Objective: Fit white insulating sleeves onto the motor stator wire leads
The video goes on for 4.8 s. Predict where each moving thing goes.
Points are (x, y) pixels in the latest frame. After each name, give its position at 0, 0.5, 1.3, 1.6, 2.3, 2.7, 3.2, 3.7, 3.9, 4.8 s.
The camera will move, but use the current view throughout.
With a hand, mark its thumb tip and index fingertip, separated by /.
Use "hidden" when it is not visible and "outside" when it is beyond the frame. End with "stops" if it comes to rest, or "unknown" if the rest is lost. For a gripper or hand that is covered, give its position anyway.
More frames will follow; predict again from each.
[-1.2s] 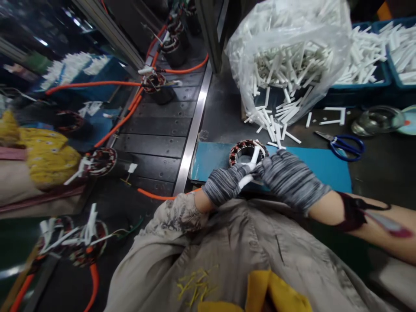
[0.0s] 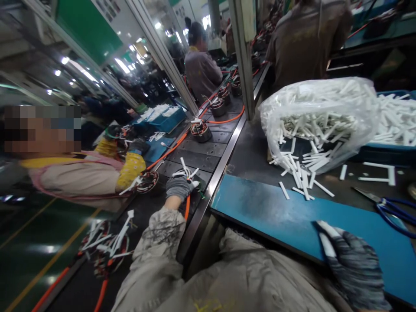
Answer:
copper-wound motor stator with orange cable: (199, 130) (199, 130) (199, 159) (223, 178) (251, 210) (255, 211) (256, 211) (253, 209) (253, 208) (262, 209)
right hand: (323, 237)/(315, 219) (324, 237)/(316, 223) (324, 236)/(312, 222) (322, 234)/(314, 221) (244, 212)/(245, 185) (281, 217)/(273, 197) (272, 209)/(261, 195) (259, 205)/(263, 207) (257, 209)/(263, 211) (282, 214)/(285, 209)

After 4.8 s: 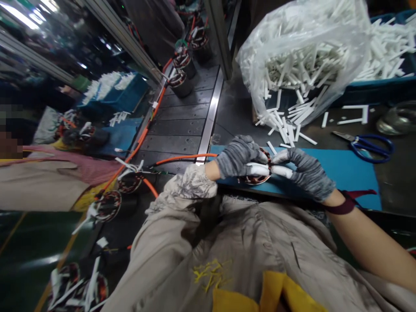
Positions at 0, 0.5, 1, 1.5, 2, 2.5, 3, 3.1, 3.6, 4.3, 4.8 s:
copper-wound motor stator with orange cable: (256, 166) (250, 165) (249, 164) (249, 163) (249, 163) (248, 163) (248, 164) (248, 163) (248, 159) stops
white insulating sleeve: hidden (272, 148) (285, 166) (278, 170) (262, 173) (264, 172) (276, 175) (276, 170) (278, 162) stops
white insulating sleeve: hidden hidden hidden hidden hidden hidden (287, 145) (286, 146) (310, 161) (288, 173) (282, 173)
left hand: (265, 173)/(265, 160) (259, 182)/(251, 169) (232, 181)/(238, 175) (233, 179)/(243, 176) (242, 178)/(253, 169) (243, 178)/(256, 172) (242, 182)/(253, 168) (244, 180)/(255, 166) (251, 175)/(251, 162) stops
right hand: (274, 169)/(275, 165) (271, 159)/(269, 154) (287, 169)/(286, 161) (285, 174)/(273, 168) (266, 172)/(270, 179) (270, 168)/(270, 180) (291, 148)/(296, 148) (290, 147)/(298, 146) (304, 167)/(311, 156) (290, 176)/(286, 170) (282, 178)/(276, 171)

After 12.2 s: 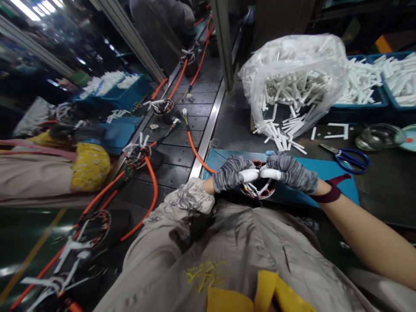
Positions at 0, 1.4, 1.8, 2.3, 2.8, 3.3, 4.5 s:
copper-wound motor stator with orange cable: (258, 179) (261, 171) (258, 167) stops
white insulating sleeve: hidden hidden (298, 158) (293, 153) (295, 171) (291, 169) (278, 171)
left hand: (258, 174)/(251, 177) (252, 191)/(252, 172) (261, 184)/(254, 169) (248, 182)/(259, 173) (250, 184)/(261, 174) (248, 185)/(258, 170) (261, 181)/(269, 171)
right hand: (262, 172)/(263, 177) (297, 148)/(295, 145) (305, 158)/(300, 155) (290, 158)/(291, 155) (299, 168)/(293, 162) (288, 164)/(278, 161) (282, 169)/(286, 184)

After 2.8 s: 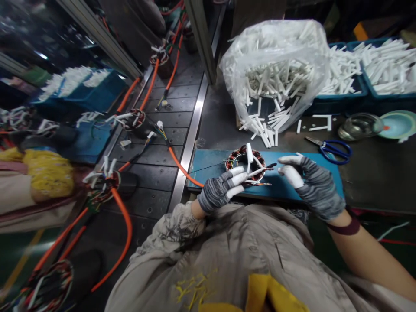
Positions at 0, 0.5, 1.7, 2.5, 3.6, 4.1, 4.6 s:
white insulating sleeve: (282, 171) (278, 170) (265, 171) (261, 172) (263, 173) (262, 173) (275, 172)
left hand: (238, 186)/(249, 175) (236, 187)/(245, 172) (249, 182)/(256, 171) (245, 185)/(258, 172) (246, 184)/(256, 172) (245, 183)/(257, 171) (246, 183)/(252, 171)
right hand: (286, 167)/(280, 161) (275, 164)/(264, 161) (269, 169)/(275, 183) (266, 167)/(266, 187) (267, 174)/(265, 180) (264, 170)/(264, 193) (305, 144)/(310, 148)

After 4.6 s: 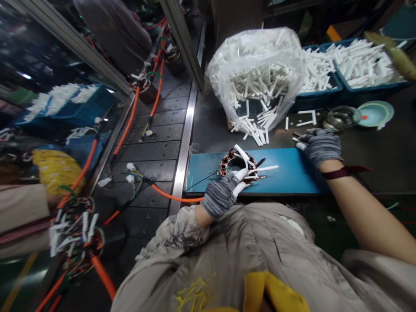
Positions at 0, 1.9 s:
white insulating sleeve: (298, 140) (262, 183)
left hand: (242, 183)/(246, 170) (246, 190)/(241, 177)
right hand: (293, 139)/(298, 143) (283, 169)/(283, 173)

